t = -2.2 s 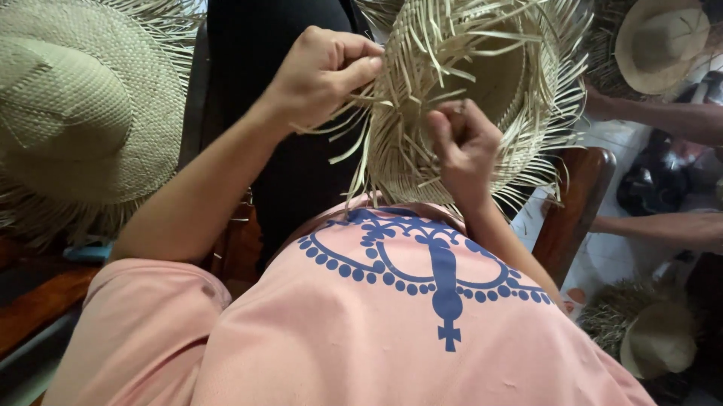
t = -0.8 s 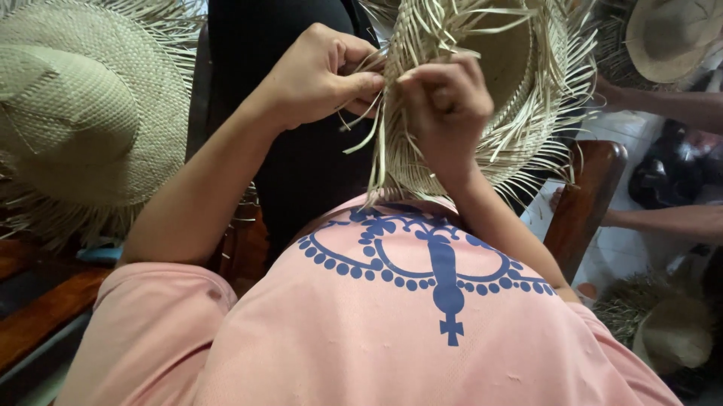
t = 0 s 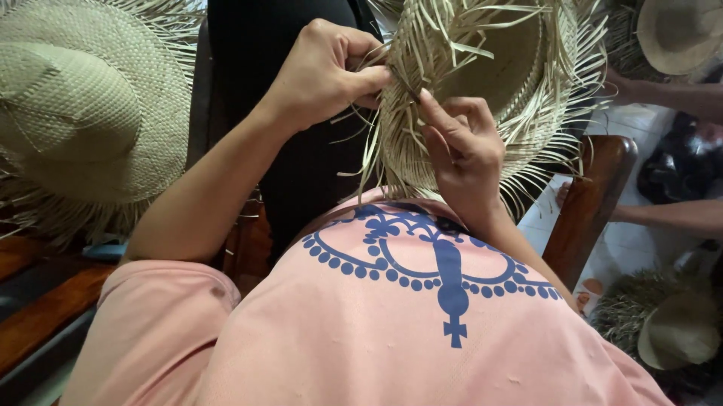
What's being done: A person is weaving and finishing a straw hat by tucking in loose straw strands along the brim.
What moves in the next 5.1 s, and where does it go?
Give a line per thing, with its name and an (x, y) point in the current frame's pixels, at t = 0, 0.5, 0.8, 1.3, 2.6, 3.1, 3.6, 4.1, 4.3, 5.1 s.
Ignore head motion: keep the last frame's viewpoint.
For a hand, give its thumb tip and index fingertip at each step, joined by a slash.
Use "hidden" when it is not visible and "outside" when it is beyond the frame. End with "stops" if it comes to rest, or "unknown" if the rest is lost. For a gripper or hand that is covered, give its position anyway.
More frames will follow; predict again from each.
left hand: (400, 75)/(391, 86) (401, 72)/(402, 81) (401, 70)/(404, 77) (395, 68)/(401, 74) (401, 58)/(401, 79) (395, 52)/(396, 74) (396, 54)/(387, 84) (392, 59)/(398, 70) (393, 62)/(400, 72) (391, 62)/(375, 87)

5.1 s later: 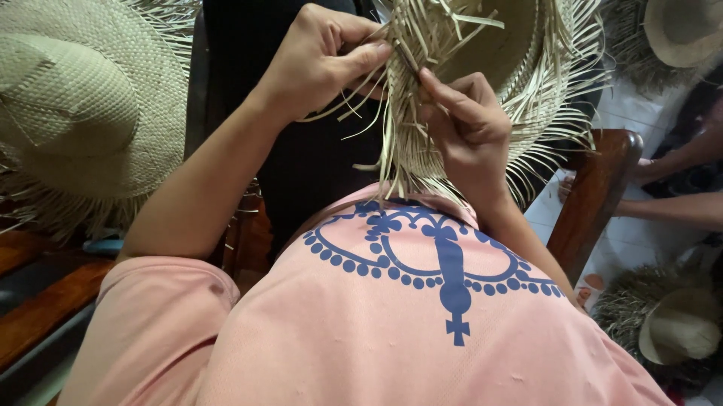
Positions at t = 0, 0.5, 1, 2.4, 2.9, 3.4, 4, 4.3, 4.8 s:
fringed woven straw hat: (486, 62) (489, 62) (488, 62) (485, 64) (490, 58) (503, 51) (508, 53) (503, 56) (503, 57)
wooden-handled weaving awl: (417, 74) (416, 76) (420, 88) (415, 90) (416, 82) (420, 76) (411, 89) (413, 89) (417, 92)
left hand: (394, 49)/(377, 75) (397, 52)/(397, 71) (392, 37)/(387, 54) (390, 45)/(390, 51) (395, 53)/(390, 47) (379, 19)/(395, 18) (393, 63)/(400, 78) (400, 68)/(391, 77) (391, 58)/(383, 53)
right hand: (423, 108)/(430, 74) (419, 102)/(423, 72) (424, 120)/(430, 89) (416, 116)/(421, 86) (416, 103)/(425, 72) (420, 102)/(432, 71) (410, 114)/(419, 81) stops

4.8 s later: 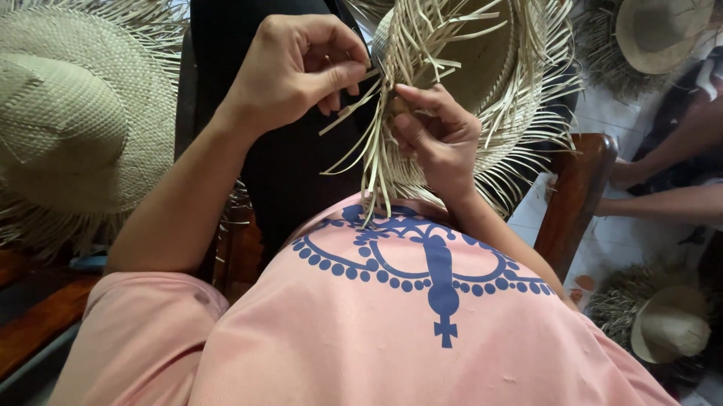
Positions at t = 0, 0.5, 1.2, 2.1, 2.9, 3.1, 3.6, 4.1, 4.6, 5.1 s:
fringed woven straw hat: (474, 68) (473, 64) (475, 65) (484, 59) (488, 52) stops
left hand: (371, 71)/(363, 66) (370, 71)/(366, 65) (363, 63)/(378, 67) (366, 84)/(365, 110) (378, 92)/(380, 85) (378, 95)/(380, 90) (377, 89)/(377, 93) (380, 89)/(383, 94) (383, 88)/(386, 92) (380, 93)/(380, 96)

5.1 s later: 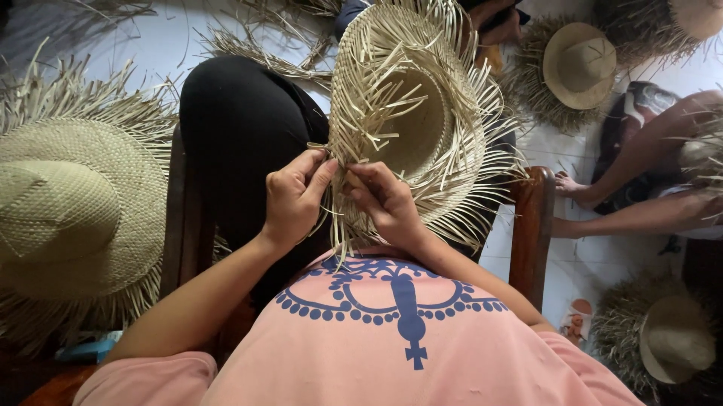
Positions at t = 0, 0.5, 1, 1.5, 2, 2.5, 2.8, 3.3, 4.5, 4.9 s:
fringed woven straw hat: (412, 124) (412, 126) (416, 123) (401, 130) (400, 134) (402, 134) (398, 134) (397, 136) (386, 133) (379, 132)
wooden-handled weaving awl: (350, 176) (349, 179) (348, 178) (344, 180) (349, 195) (360, 201) (394, 189) (397, 184) (364, 185) (361, 187)
left hand: (334, 162)/(335, 164) (334, 160)/(340, 161) (333, 157)/(338, 155) (322, 150)/(329, 138) (322, 155)/(326, 144) (327, 160)/(331, 149) (311, 154)/(318, 144) (302, 162)/(314, 165) (308, 168)/(298, 177) (307, 169)/(299, 180)
right hand: (353, 190)/(349, 165) (357, 192)/(347, 165) (359, 194)/(346, 173) (367, 209)/(347, 178) (350, 216)/(337, 182) (357, 214)/(352, 196) (389, 191)/(386, 175) (385, 193)/(386, 195) (328, 184)/(332, 183) (323, 184)/(328, 182)

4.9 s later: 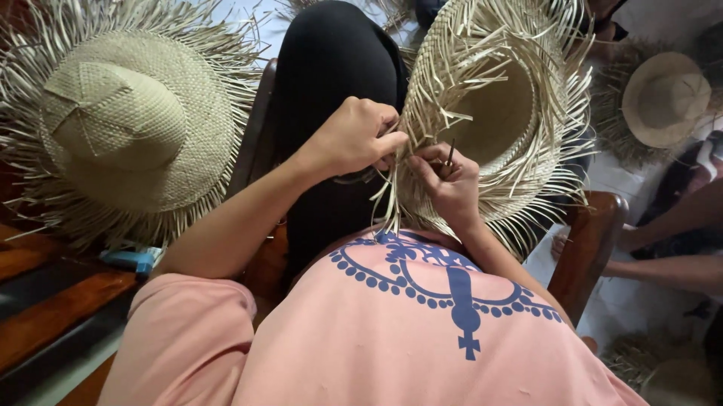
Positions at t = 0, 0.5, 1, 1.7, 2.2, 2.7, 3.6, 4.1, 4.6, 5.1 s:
fringed woven straw hat: (488, 115) (489, 123) (496, 123) (494, 122) (499, 125) (500, 128) (498, 123) (506, 118) (502, 122) (494, 123)
wooden-handled weaving awl: (447, 167) (454, 153) (453, 156) (472, 155) (439, 153) (434, 151) (440, 150) (438, 145) (459, 153) (434, 148)
left hand: (403, 135)/(392, 144) (390, 135)/(402, 149) (395, 129)/(379, 144) (408, 132)/(412, 137) (414, 127)/(423, 131) (414, 126)/(422, 133) (421, 133)/(418, 129) (427, 129)/(422, 136) (427, 135)/(418, 128) (408, 134)/(415, 131)
right hand: (409, 155)/(414, 154) (421, 146)/(425, 146) (415, 146)/(422, 149) (437, 141)/(442, 145) (439, 171)/(442, 150) (441, 168)/(439, 147) (451, 168)/(448, 149) (447, 174)/(447, 147) (482, 207)/(455, 160) (447, 166)/(436, 147)

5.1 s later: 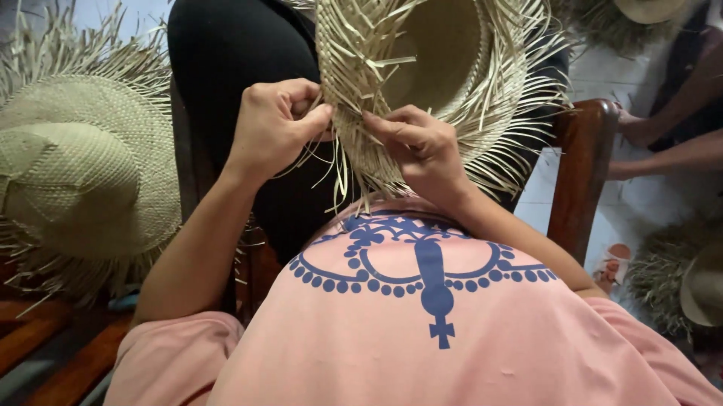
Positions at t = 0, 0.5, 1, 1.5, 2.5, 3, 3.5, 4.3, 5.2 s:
fringed woven straw hat: (420, 70) (423, 71) (420, 70) (420, 71) (417, 75) (415, 77) (418, 76) (417, 76) (433, 78)
wooden-handled weaving awl: (364, 120) (359, 120) (358, 118) (357, 115) (351, 116) (347, 112) (344, 112) (345, 113) (377, 135)
left hand: (331, 112)/(337, 107) (335, 113)/(340, 112) (331, 107)/(336, 117) (328, 111)/(334, 111) (327, 111)/(333, 108) (327, 110)/(331, 109) (327, 113)/(330, 115) (320, 104)/(326, 107) (323, 102)/(325, 98)
right hand: (386, 134)/(363, 119) (383, 132)/(359, 119) (376, 134)/(362, 117) (375, 127)/(363, 115) (369, 140)/(358, 117) (370, 127)/(352, 113) (360, 133)/(352, 111) (361, 126)/(349, 114) (430, 140)/(418, 137)

